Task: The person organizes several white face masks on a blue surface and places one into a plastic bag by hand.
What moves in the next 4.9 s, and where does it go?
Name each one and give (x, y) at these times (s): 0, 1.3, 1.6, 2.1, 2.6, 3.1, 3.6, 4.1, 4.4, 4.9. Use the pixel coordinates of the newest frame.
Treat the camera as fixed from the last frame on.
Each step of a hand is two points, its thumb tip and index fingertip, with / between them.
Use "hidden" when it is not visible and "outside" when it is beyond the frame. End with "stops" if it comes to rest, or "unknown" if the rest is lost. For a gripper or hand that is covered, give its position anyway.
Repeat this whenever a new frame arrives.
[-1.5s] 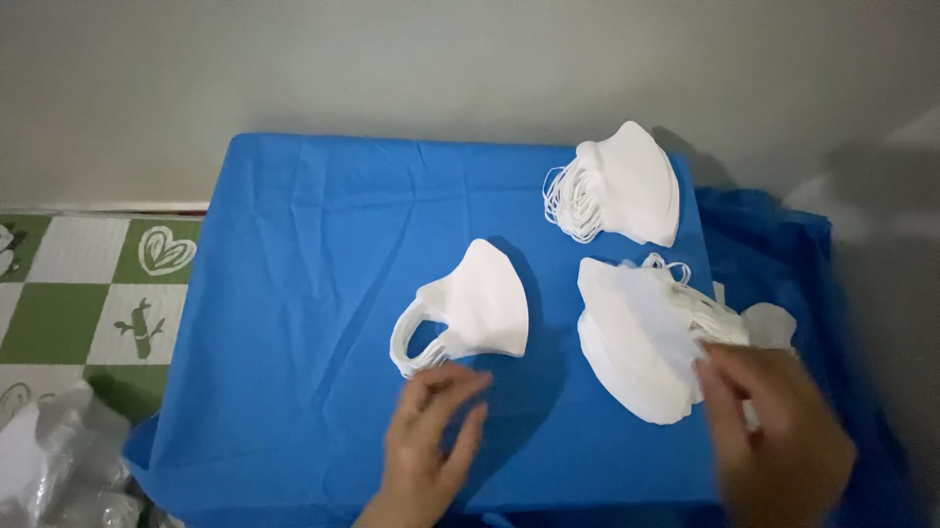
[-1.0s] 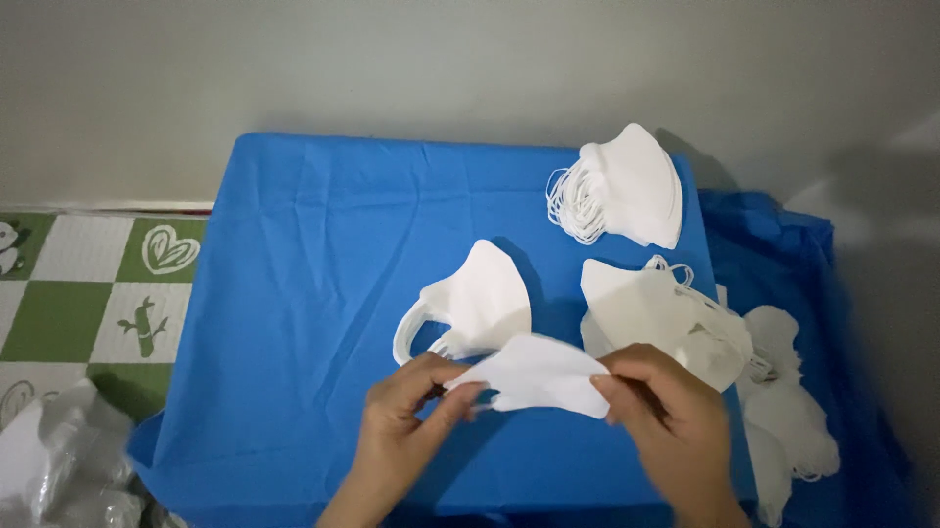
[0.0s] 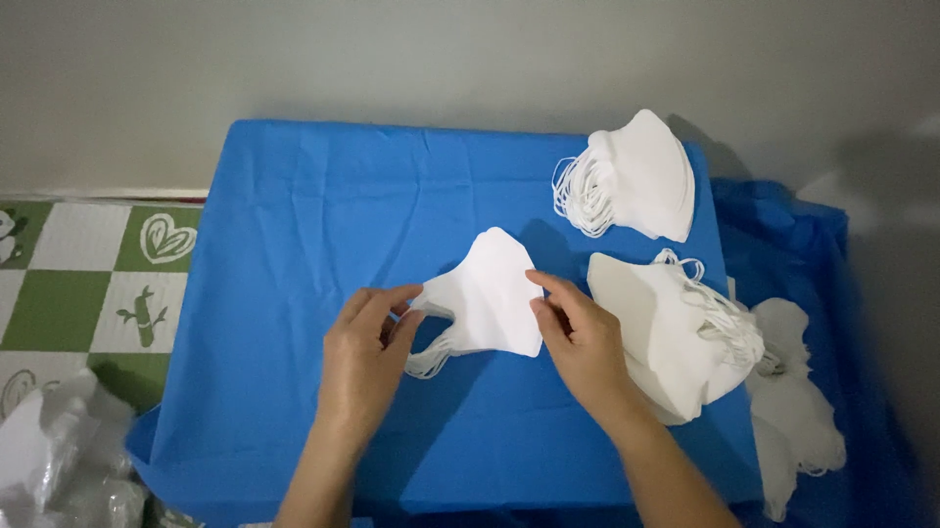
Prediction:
white face mask: (652, 330) (652, 330) (652, 330) (643, 308) (621, 306) (683, 321) (540, 408) (500, 296) (495, 291) (487, 294)
left hand: (413, 316)/(418, 289) (409, 325)/(417, 294) (414, 325)/(415, 295) (472, 422)/(485, 396) (494, 430)/(505, 405) (495, 432)/(507, 410) (487, 409)/(498, 379) (411, 319)/(417, 287) (410, 304)/(419, 278) (405, 305)/(414, 280)
right hand: (536, 304)/(526, 276) (525, 311)/(507, 285) (534, 312)/(521, 287) (596, 336)/(626, 297) (605, 335)/(626, 299) (707, 353)/(723, 318) (601, 419)/(595, 417) (543, 310)/(551, 255) (536, 298)/(530, 263) (525, 298)/(516, 266)

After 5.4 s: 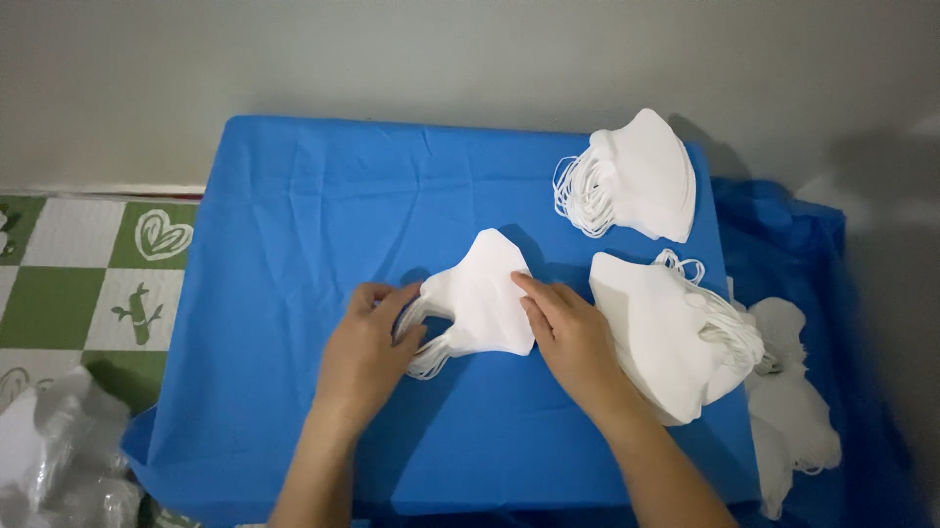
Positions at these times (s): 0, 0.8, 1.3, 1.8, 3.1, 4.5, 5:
white face mask: (652, 330) (652, 330) (641, 316) (631, 322) (513, 299) (486, 297) (489, 298)
left hand: (414, 329)/(417, 291) (424, 329)/(401, 286) (491, 435)/(501, 408) (495, 436)/(501, 408) (411, 325)/(415, 296) (414, 332)/(416, 296) (420, 331)/(399, 291)
right hand: (526, 303)/(513, 274) (550, 309)/(550, 274) (603, 346)/(635, 304) (632, 342)/(642, 316) (559, 319)/(568, 267) (532, 317)/(516, 288) (540, 318)/(527, 289)

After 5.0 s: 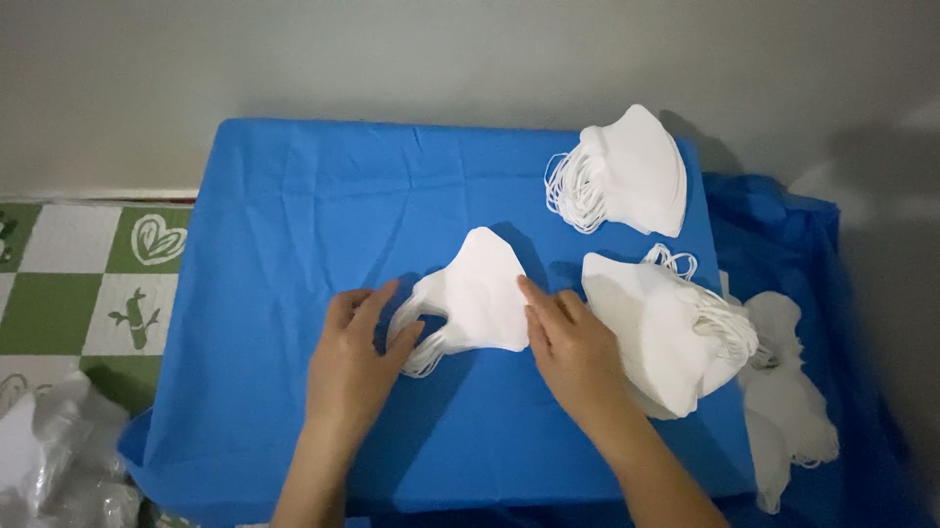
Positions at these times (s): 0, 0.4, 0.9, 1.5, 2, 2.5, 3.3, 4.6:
white face mask: (646, 327) (646, 327) (629, 310) (593, 381) (494, 296) (484, 292) stops
left hand: (413, 327)/(393, 288) (495, 443)/(501, 405) (519, 453)/(529, 426) (501, 405)/(451, 311) (410, 314)/(409, 277) (407, 306)/(408, 273) (403, 326)/(410, 293) (391, 304)/(368, 247)
right hand: (533, 312)/(519, 283) (598, 345)/(630, 298) (601, 345)/(627, 307) (649, 415)/(644, 411) (543, 305)/(549, 265) (525, 305)/(518, 274) (520, 311)/(508, 280) (574, 354)/(603, 305)

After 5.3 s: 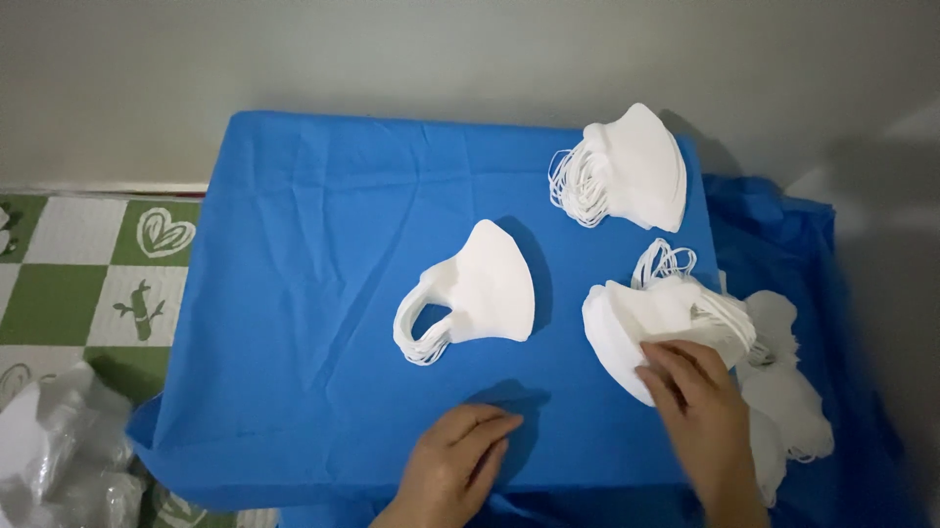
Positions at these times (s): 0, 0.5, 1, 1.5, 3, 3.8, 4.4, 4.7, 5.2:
white face mask: (639, 333) (574, 406) (503, 279) (488, 278) (489, 282) (489, 282) (489, 282) hidden hidden
white face mask: hidden (649, 337) (649, 337) (649, 337) (649, 337) (695, 330) (545, 360) (508, 279) (496, 276)
left hand: (508, 443)/(521, 416) (508, 434)/(459, 331) (413, 301)/(416, 269) (411, 303)/(411, 274) (502, 427)/(500, 383) (504, 429)/(518, 405) (464, 382)/(467, 363) (413, 312)/(420, 282) (418, 286)/(425, 258)
right hand: (640, 378)/(647, 343) (636, 434)/(638, 415) (543, 291)/(547, 252) (531, 294)/(518, 265) (629, 382)/(656, 333) (726, 377)/(733, 361) (604, 369)/(595, 379) (554, 302)/(563, 252) (536, 290)/(531, 260)

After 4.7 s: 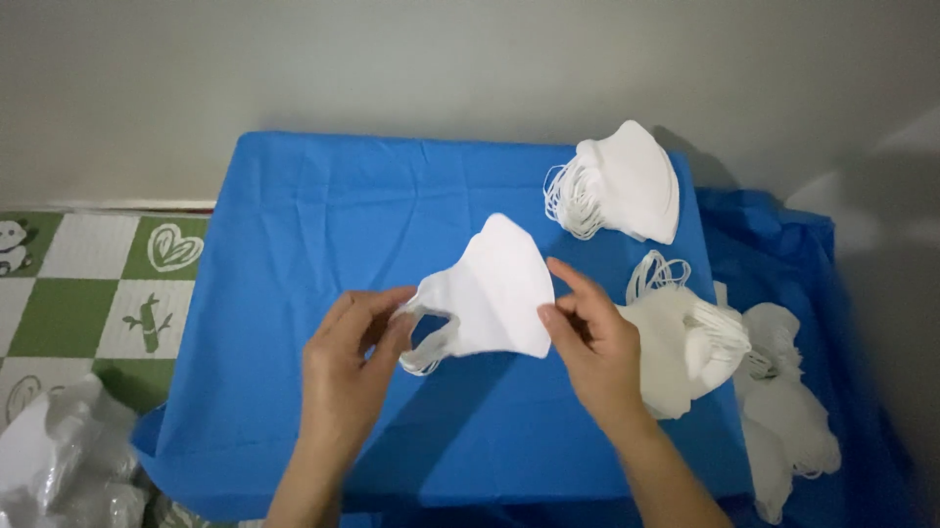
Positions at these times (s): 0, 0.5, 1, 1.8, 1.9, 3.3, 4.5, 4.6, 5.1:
white face mask: (496, 289) (488, 286) (479, 289) (477, 292) (477, 293) (477, 293) hidden hidden hidden
white face mask: (654, 349) (654, 349) (654, 349) (654, 349) (654, 349) (601, 383) (484, 289) (485, 290) (492, 292)
left hand: (407, 321)/(413, 292) (413, 297)/(420, 269) (409, 307)/(411, 279) (411, 317)/(415, 288) (414, 316)/(406, 286) (487, 407)/(465, 343) (439, 280)/(421, 250) (458, 275)/(433, 247) (495, 290)/(463, 262)
right hand: (543, 311)/(553, 263) (529, 300)/(523, 271) (519, 309)/(510, 280) (522, 314)/(504, 289) (526, 314)/(516, 286) (665, 420)/(664, 390) (520, 297)/(515, 264) (517, 300)/(523, 262) (508, 311)/(529, 260)

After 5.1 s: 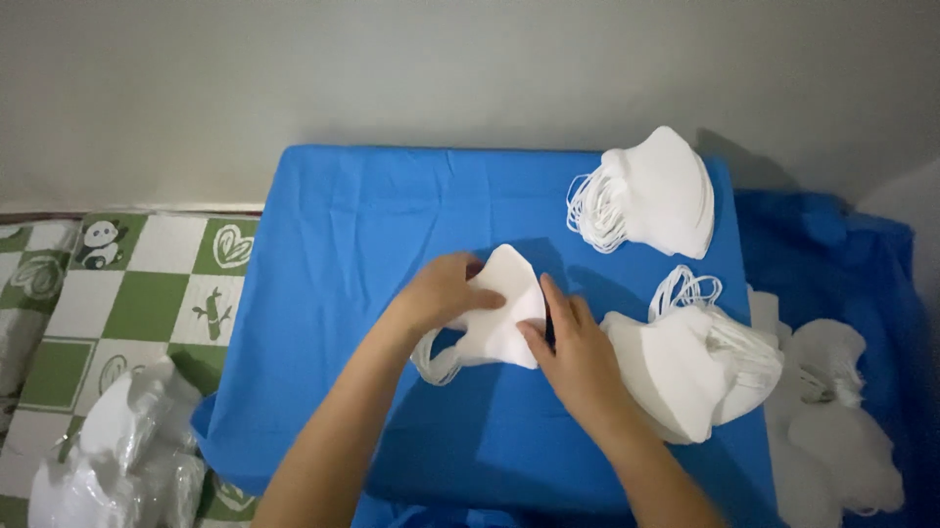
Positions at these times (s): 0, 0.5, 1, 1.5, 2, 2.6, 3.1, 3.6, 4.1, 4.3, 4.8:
stack of white face masks: (496, 312) (503, 324) (502, 324) (500, 322) (501, 324) (503, 328) (501, 331) (511, 326) (509, 319) (516, 314) (516, 314)
white face mask: (502, 307) hidden hidden hidden hidden hidden hidden (517, 318) (514, 311) (523, 306) (523, 306)
left hand: (508, 303)/(481, 272) (494, 330)/(496, 309) (497, 319)/(502, 297) (497, 323)/(498, 292) (499, 325)/(498, 305) (503, 335)/(498, 305) (498, 342)/(494, 314) (461, 356)/(463, 319) (459, 342)/(459, 318) (463, 341)/(455, 319) (462, 347)/(445, 317)
right hand: (521, 324)/(545, 274) (528, 344)/(543, 281) (527, 338)/(538, 287) (517, 334)/(545, 265) (520, 354)/(540, 268) (528, 354)/(542, 271) (532, 343)/(563, 266) (552, 324)/(553, 301) (538, 328)/(564, 275) (607, 340)/(630, 293) unknown

